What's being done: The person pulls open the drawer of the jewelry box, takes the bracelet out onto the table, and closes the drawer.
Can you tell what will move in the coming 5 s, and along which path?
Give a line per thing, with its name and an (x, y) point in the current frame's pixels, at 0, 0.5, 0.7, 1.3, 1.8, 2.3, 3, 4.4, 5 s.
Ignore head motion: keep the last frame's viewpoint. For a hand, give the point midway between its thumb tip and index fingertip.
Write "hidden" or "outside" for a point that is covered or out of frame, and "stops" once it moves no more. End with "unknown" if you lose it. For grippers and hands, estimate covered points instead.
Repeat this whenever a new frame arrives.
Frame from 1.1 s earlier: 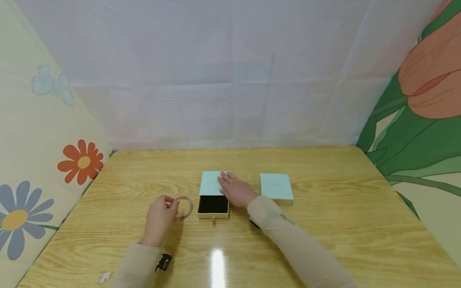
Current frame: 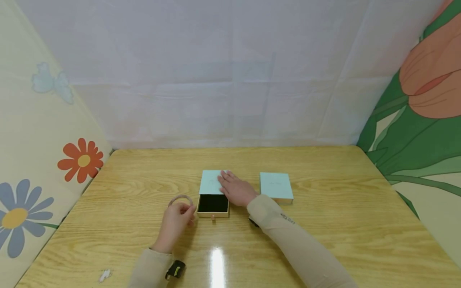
left hand: (195, 212) (198, 216) (199, 219) (204, 223) (209, 226) (217, 222) (219, 220) stops

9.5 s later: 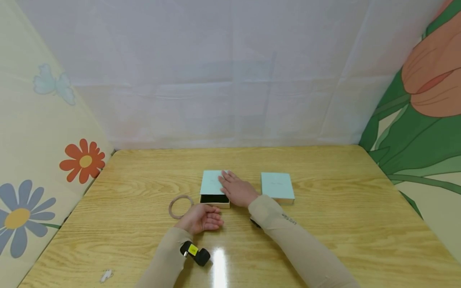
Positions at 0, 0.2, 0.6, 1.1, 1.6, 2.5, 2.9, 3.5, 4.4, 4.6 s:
left hand: (219, 213) (219, 212) (219, 211) (219, 210) (219, 210) (219, 209) (219, 208) (219, 206) stops

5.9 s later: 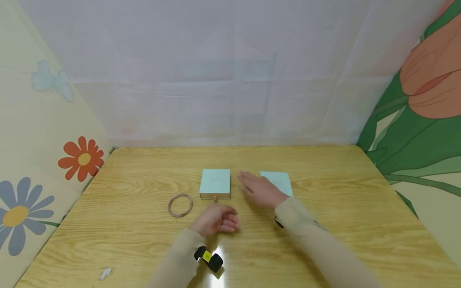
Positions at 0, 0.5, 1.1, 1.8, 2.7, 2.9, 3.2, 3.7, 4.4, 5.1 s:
left hand: (238, 213) (245, 215) (250, 217) (255, 214) (280, 204) (281, 202) (285, 203) (287, 205) (287, 208) (286, 212)
right hand: (241, 183) (260, 181) (270, 182) unknown

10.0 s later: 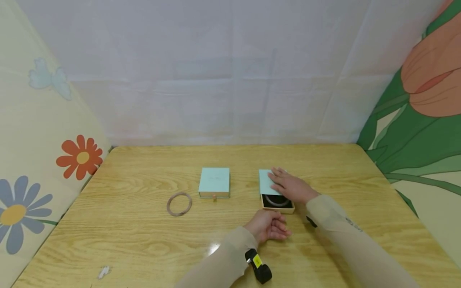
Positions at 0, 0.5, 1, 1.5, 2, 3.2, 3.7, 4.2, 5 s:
left hand: (287, 218) (287, 219) (287, 219) (286, 219) (287, 220) (287, 224) (288, 226) (289, 227) (289, 230)

